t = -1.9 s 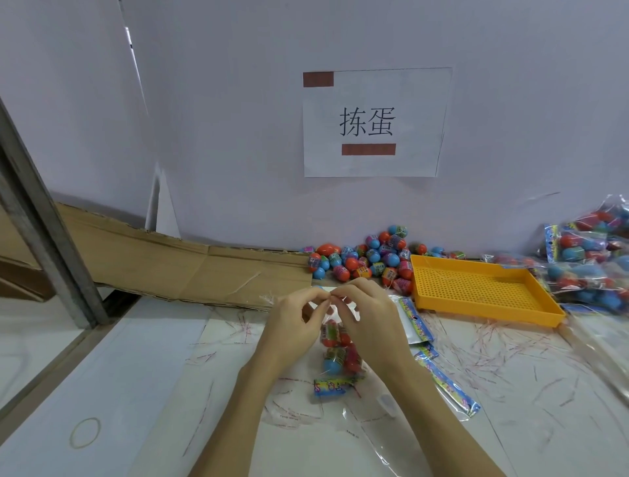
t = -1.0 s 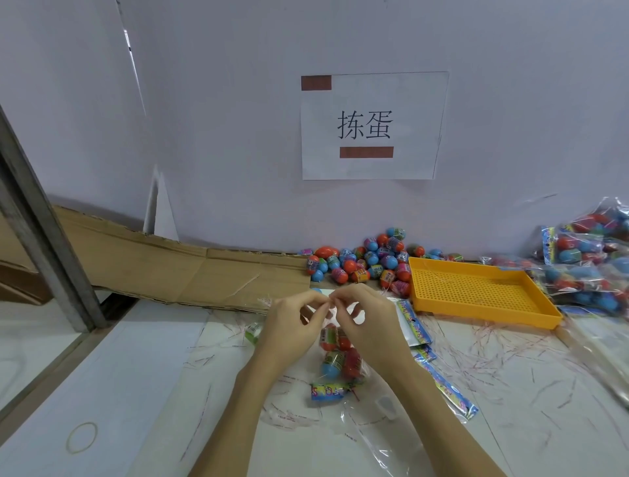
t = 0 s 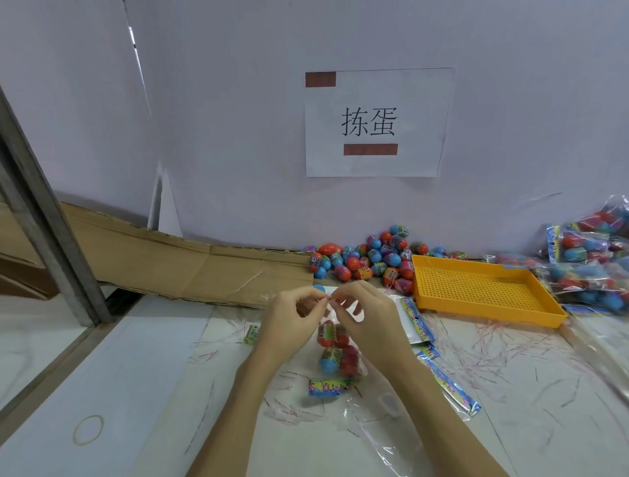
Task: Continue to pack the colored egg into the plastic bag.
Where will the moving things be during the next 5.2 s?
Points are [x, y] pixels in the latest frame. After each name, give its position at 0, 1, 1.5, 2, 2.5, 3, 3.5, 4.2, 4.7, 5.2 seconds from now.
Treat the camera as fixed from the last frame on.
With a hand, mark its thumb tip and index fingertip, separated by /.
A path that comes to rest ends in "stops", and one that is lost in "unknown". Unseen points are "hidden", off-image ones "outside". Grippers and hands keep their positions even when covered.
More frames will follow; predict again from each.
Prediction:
clear plastic bag of colored eggs: [335, 352] [338, 360] [299, 326] [302, 319] [322, 325] [335, 326] [330, 332] [335, 334] [333, 333] [334, 351]
left hand: [324, 301]/[330, 297] [326, 309]/[325, 315] [285, 279]/[293, 275] [275, 276]/[283, 272] [302, 279]/[309, 277] [312, 293]/[311, 288] [309, 300]/[309, 290] [303, 307]/[311, 299] [310, 306]/[309, 297] [329, 297]/[330, 289]
right hand: [334, 303]/[333, 301] [342, 309]/[350, 309] [383, 294]/[383, 296] [380, 295]/[392, 317] [345, 290]/[343, 288] [358, 286]/[354, 286] [358, 298]/[354, 288] [365, 303]/[356, 300] [357, 300]/[351, 298] [344, 311]/[328, 290]

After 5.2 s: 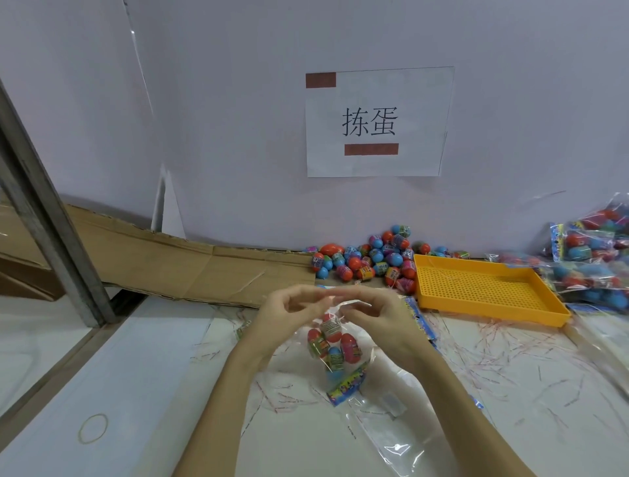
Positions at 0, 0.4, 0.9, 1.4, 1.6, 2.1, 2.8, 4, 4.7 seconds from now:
clear plastic bag of colored eggs: [335, 350] [329, 323] [329, 311] [330, 305] [335, 301] [336, 324] [327, 304] [327, 283] [323, 314]
left hand: [329, 296]/[331, 289] [311, 288]/[313, 288] [308, 287]/[314, 290] [310, 284]/[318, 290] [308, 280]/[320, 285] [331, 291]/[336, 298] [306, 269]/[306, 274] [291, 262]/[291, 267] [313, 285]/[315, 288]
right hand: [345, 311]/[329, 290] [351, 296]/[346, 295] [351, 288]/[349, 286] [348, 286]/[344, 288] [356, 285]/[354, 291] [354, 285]/[346, 291] [347, 290]/[342, 300] [355, 281]/[344, 270] [337, 290]/[330, 289]

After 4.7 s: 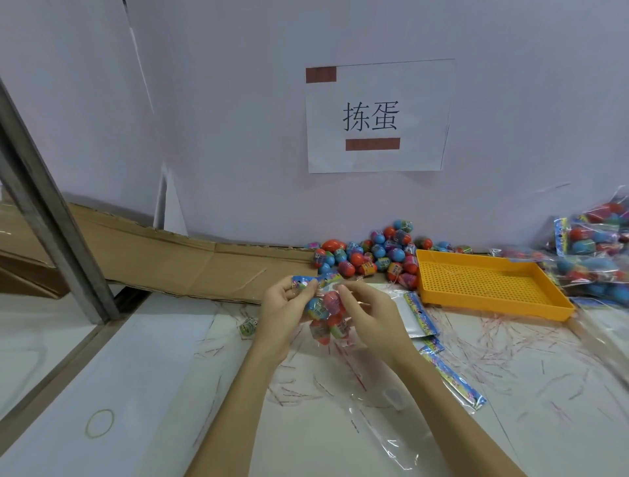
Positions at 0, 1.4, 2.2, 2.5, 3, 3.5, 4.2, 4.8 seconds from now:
clear plastic bag of colored eggs: [325, 310] [321, 299] [333, 308] [329, 313] [321, 295] [324, 290] [342, 300] hidden
left hand: [315, 281]/[317, 284] [284, 276]/[300, 280] [302, 279]/[312, 273] [313, 274]/[320, 282] [285, 266]/[294, 278] [289, 281]/[296, 283] [315, 281]/[328, 290] [359, 331]/[363, 321]
right hand: [339, 285]/[332, 285] [341, 288]/[334, 289] [339, 292]/[334, 291] [347, 286]/[336, 306] [341, 301]/[333, 297] [357, 288]/[350, 293] [352, 294]/[346, 303] [399, 259]/[383, 261]

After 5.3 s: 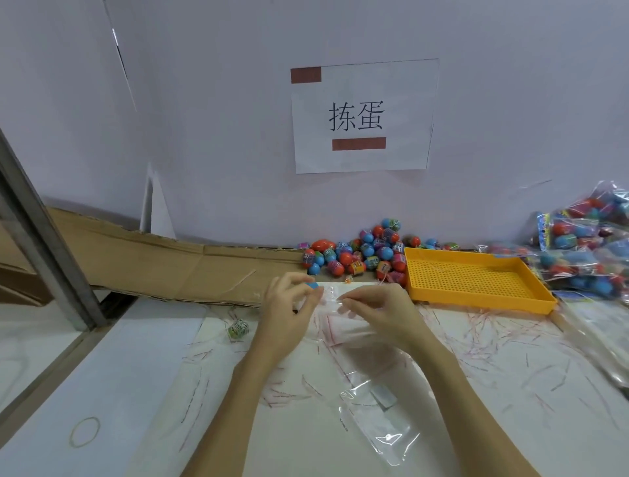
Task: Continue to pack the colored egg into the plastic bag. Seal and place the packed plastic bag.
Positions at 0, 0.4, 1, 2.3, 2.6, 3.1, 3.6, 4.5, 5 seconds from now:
clear plastic bag with blue header: [354, 315] [360, 309] [367, 310] [309, 332] [315, 323] [332, 282] [309, 286] [320, 284] [319, 314]
left hand: [320, 288]/[322, 299] [327, 302]/[309, 305] [351, 350]/[339, 332] [331, 309]/[319, 297] [310, 278]/[314, 309] [296, 276]/[310, 266] [324, 287]/[310, 287] [334, 298]/[298, 241] [322, 314]/[334, 291]
right hand: [345, 302]/[337, 299] [352, 290]/[351, 285] [383, 266]/[385, 273] [329, 289]/[323, 301] [341, 284]/[330, 297] [359, 276]/[353, 271] [344, 280]/[332, 280] [335, 282]/[327, 280] [321, 307]/[308, 305]

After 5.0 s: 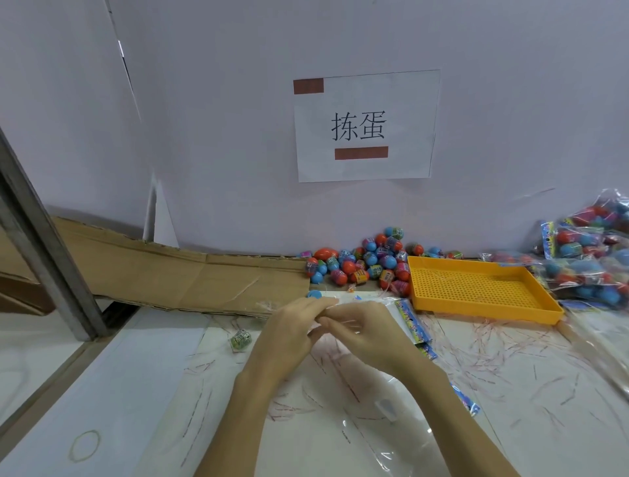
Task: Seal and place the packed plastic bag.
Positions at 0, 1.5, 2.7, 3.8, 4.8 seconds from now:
clear plastic bag with blue header: [322, 325] [303, 314] [326, 326] [324, 319] [320, 314]
red toy egg: [348, 268] [336, 271] [327, 293] hidden [307, 313]
left hand: [326, 324]/[337, 301] [314, 308]/[298, 298] [340, 317]/[337, 295] [331, 312]/[331, 272] [334, 312]/[322, 287]
right hand: [325, 317]/[311, 315] [327, 276]/[338, 254] [327, 298]/[325, 286] [313, 312]/[303, 311] [314, 300]/[317, 301]

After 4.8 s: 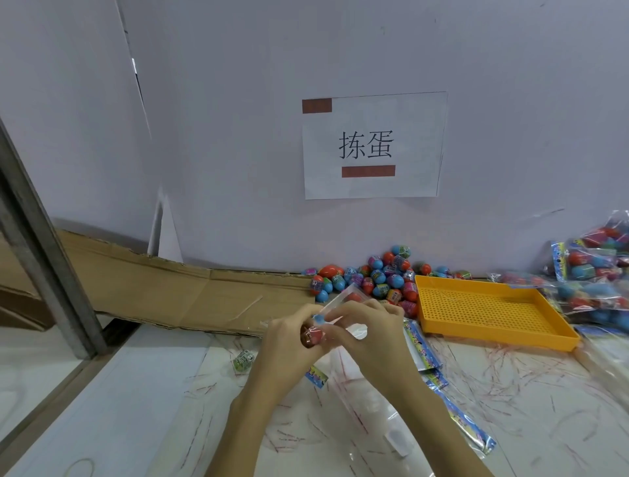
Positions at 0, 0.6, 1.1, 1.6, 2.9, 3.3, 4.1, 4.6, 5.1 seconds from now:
clear plastic bag with blue header: [326, 336] [326, 358] [315, 341] [317, 335] [324, 332] [324, 339] [324, 332] [311, 323] [331, 370]
red toy egg: [313, 335] [307, 336] [302, 337] [301, 334] [315, 334] [312, 334] [317, 329] [315, 308] [329, 357]
red-orange toy egg with wrapper: [378, 309] [378, 309] [378, 309] hidden [348, 314] [335, 322] [340, 329] [312, 328] [343, 369]
left hand: [341, 334]/[329, 308] [355, 352]/[342, 333] [326, 332]/[322, 316] [329, 329]/[319, 312] [344, 340]/[334, 306] [345, 333]/[340, 314] [314, 301]/[335, 314] [310, 302]/[321, 304] [343, 335]/[324, 283]
right hand: [321, 323]/[324, 323] [332, 318]/[324, 319] [378, 285]/[370, 275] [364, 297]/[360, 290] [351, 318]/[349, 305] [336, 334]/[334, 313] [338, 332]/[337, 318] [323, 332]/[322, 315] [349, 337]/[338, 337]

